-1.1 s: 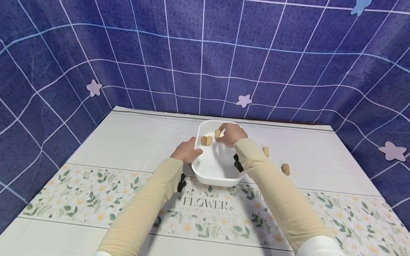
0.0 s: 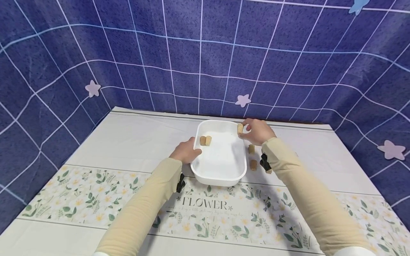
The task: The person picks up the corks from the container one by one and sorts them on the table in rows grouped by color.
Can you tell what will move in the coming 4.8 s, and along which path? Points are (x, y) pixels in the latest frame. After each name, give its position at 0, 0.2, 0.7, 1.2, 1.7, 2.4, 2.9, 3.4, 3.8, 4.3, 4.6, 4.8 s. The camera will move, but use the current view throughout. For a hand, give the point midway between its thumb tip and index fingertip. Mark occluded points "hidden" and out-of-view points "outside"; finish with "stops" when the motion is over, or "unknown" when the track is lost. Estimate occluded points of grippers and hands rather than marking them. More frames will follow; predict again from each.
light tan cork: (240, 128) (247, 130) (261, 134) (276, 143) (280, 151) stops
right hand: (236, 130) (243, 132) (257, 136) (272, 144) (277, 152) (275, 153) (275, 152) (267, 141) (256, 133) (238, 126) (230, 126) (225, 127)

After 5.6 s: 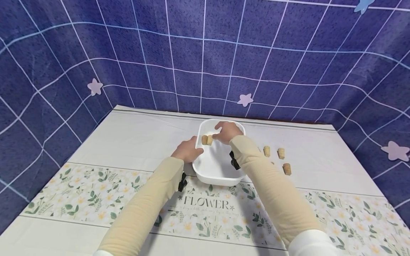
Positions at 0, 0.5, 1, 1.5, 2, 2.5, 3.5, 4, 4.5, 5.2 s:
light tan cork: (210, 140) (210, 140) (210, 139) (210, 139) (210, 135) (214, 131) (229, 126) (244, 130) (260, 134) (285, 142)
right hand: (210, 133) (207, 137) (206, 139) (206, 140) (207, 136) (210, 133) (225, 127) (240, 131) (255, 134) (281, 143)

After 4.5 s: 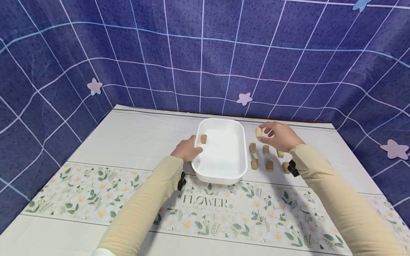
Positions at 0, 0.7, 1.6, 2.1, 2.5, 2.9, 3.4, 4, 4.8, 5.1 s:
light tan cork: (259, 132) (284, 141) (294, 153) stops
right hand: (254, 133) (280, 142) (291, 154) (290, 155) (292, 153) (285, 143) (265, 134) (242, 126) (212, 127) (204, 131)

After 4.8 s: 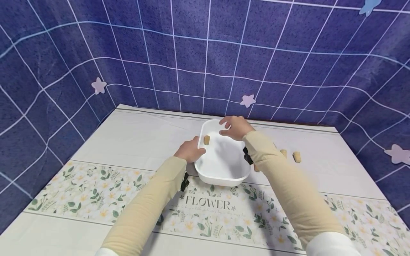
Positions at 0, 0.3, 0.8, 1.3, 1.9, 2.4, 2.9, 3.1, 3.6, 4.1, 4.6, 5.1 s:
brown cork: (206, 140) (206, 140) (206, 140) (207, 140) (208, 139) (215, 131) (222, 128) (225, 128) (240, 128) (257, 131) (276, 139) (290, 147)
right hand: (216, 128) (207, 132) (204, 137) (202, 139) (205, 140) (211, 132) (218, 129) (220, 129) (237, 128) (252, 132) (272, 140) (285, 149)

